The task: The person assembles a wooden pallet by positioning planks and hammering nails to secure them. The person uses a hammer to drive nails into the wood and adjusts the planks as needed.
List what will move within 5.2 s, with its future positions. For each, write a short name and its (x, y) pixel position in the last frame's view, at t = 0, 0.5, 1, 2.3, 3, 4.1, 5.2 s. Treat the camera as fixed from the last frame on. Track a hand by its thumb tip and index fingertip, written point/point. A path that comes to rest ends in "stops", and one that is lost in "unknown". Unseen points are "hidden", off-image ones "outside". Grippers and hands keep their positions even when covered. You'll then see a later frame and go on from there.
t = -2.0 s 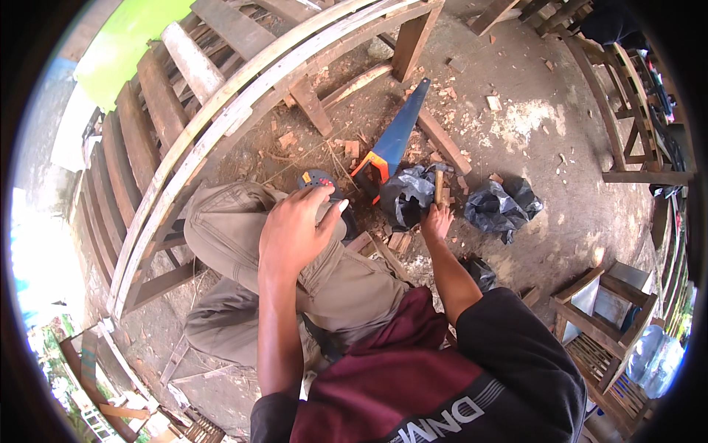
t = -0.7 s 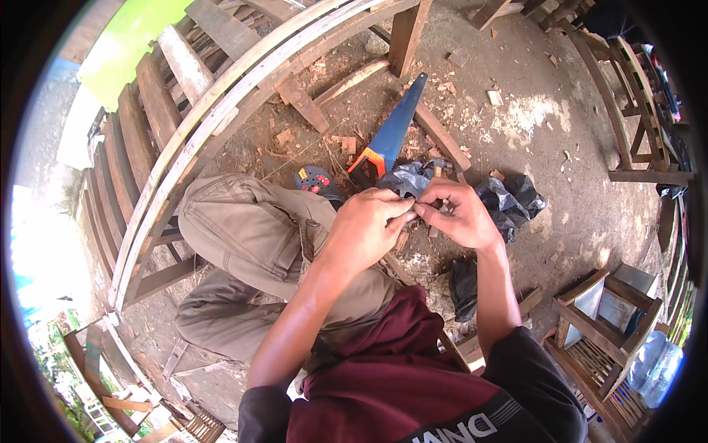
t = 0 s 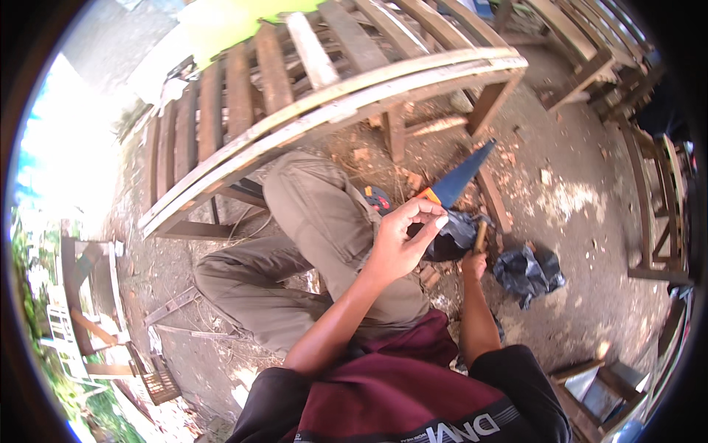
claw hammer with wooden handle: (480, 236) (453, 171) (140, 195) (144, 199) (130, 206) (141, 214) (150, 196)
small metal nail: (445, 216) (185, 226) (139, 230) (150, 221) (150, 220) (149, 216) hidden
left hand: (441, 221)/(440, 212) (184, 229)/(189, 224) (140, 233)/(145, 234) (149, 222)/(149, 222) (151, 221)/(148, 220) (153, 219)/(150, 218) (151, 220)/(156, 218)
right hand: (470, 249)/(481, 254) (430, 196)/(435, 198) (162, 207)/(168, 194) (156, 211)/(166, 201) (144, 221)/(157, 214) (149, 222)/(164, 215) (161, 206)/(173, 198)

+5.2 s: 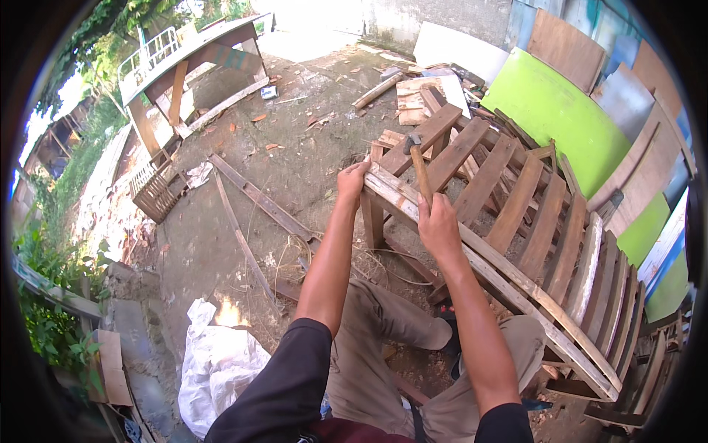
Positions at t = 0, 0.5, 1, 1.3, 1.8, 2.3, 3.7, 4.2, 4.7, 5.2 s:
claw hammer with wooden handle: (420, 171) (400, 164) (412, 152) (406, 156) (411, 155) (402, 150) (395, 211) (388, 202) (394, 215) (413, 179)
right hand: (420, 197)/(428, 203) (403, 189)/(412, 202) (408, 186)/(416, 196) (402, 191)/(411, 198) (401, 193)/(410, 201) (397, 186)/(403, 198) (392, 236)/(397, 243) (387, 223)/(388, 235) (387, 235)/(386, 245) (428, 193)/(457, 201)

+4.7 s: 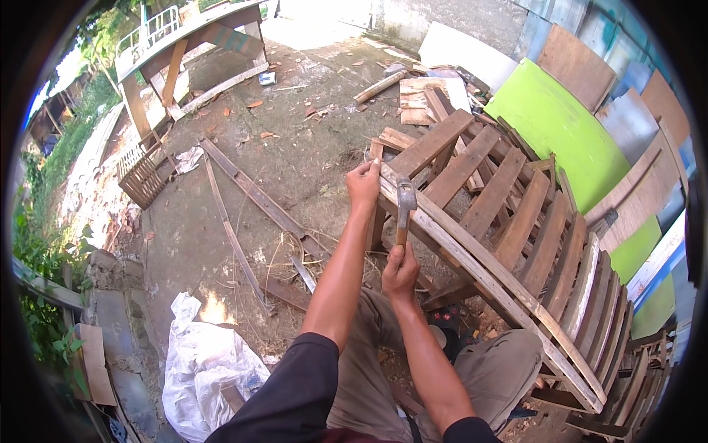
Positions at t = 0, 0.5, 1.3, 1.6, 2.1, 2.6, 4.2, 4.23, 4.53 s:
claw hammer with wooden handle: (404, 221) (430, 187) (415, 201) (406, 205) (405, 202) (425, 175) (451, 200) (452, 201) (444, 200)
right hand: (396, 243)/(392, 252) (446, 205)/(472, 214) (434, 210)/(455, 203) (431, 208)/(447, 200) (431, 202)/(447, 200) (445, 195)/(453, 199) (475, 222)/(465, 202) (476, 223)/(466, 204) (456, 234)/(464, 211)

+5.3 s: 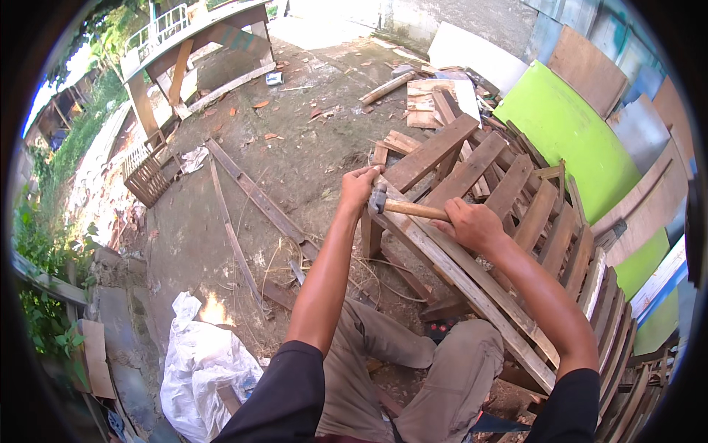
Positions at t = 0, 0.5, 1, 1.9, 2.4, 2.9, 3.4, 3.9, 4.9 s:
claw hammer with wooden handle: (412, 209) (404, 217) (414, 204) (410, 202) (412, 204) (438, 209) (442, 212) (420, 245) (420, 169)
left hand: (378, 169)/(384, 169) (379, 171)/(384, 172) (378, 168)/(383, 169) (378, 168)/(382, 170) (375, 169)/(380, 172) (379, 166)/(375, 174) (382, 162)/(378, 170) (376, 167)/(369, 173) (386, 174)/(379, 182)
right hand: (432, 229)/(452, 216) (426, 235)/(446, 223) (436, 222)/(456, 213) (428, 226)/(450, 215) (434, 222)/(456, 217) (440, 246)/(471, 237) (448, 242)/(477, 243) (455, 257)/(463, 246) (443, 195)/(451, 191)

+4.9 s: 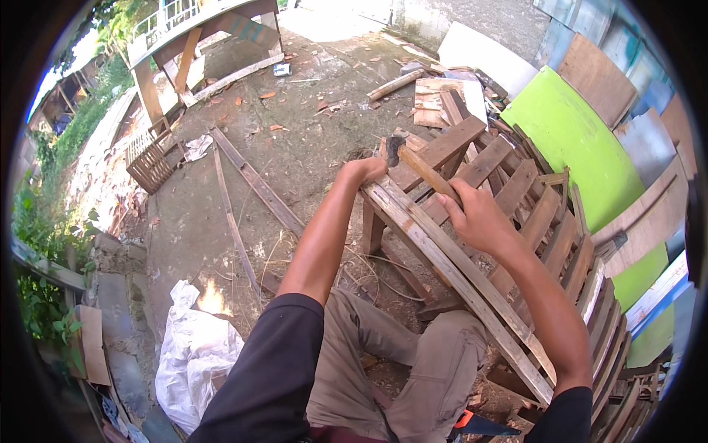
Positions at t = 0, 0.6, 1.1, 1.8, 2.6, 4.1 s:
claw hammer with wooden handle: (421, 169) (417, 185) (426, 178) (415, 194) (479, 242) (438, 436)
left hand: (387, 171)/(380, 180) (388, 168)/(381, 176) (388, 173)/(382, 177) (397, 177)/(390, 178) (365, 142)/(360, 158) outside
right hand: (444, 196)/(452, 192) (436, 214)/(446, 209) (436, 212)/(445, 212) (431, 223)/(443, 225) (472, 278)/(468, 292) (422, 442)/(429, 441)

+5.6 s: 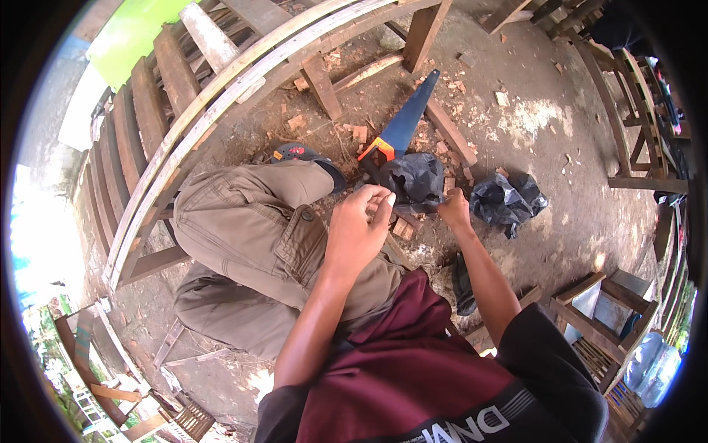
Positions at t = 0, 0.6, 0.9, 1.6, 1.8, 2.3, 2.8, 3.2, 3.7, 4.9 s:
claw hammer with wooden handle: (381, 199) (381, 199) (379, 185) (192, 114) (80, 223) (117, 249) (118, 247) (115, 262) (122, 264) (87, 252)
small metal nail: hidden (358, 179) (270, 209) (105, 300) (105, 284) (111, 273) (110, 270) (109, 267) (108, 263) (116, 263)
left hand: (393, 200)/(387, 194) (346, 187)/(346, 174) (260, 214)/(258, 201) (105, 313)/(107, 302) (103, 294)/(106, 285) (108, 275)/(113, 269) (109, 262)/(114, 263) (112, 260)/(117, 263) (109, 265)/(109, 264) (117, 263)/(114, 263)
right hand: (439, 202)/(448, 193) (371, 185)/(370, 161) (383, 198)/(384, 186) (207, 120)/(218, 118) (99, 215)/(97, 198) (130, 240)/(123, 232) (129, 238)/(125, 231) (128, 253)/(117, 246) (133, 256)/(123, 249) (94, 256)/(99, 240)

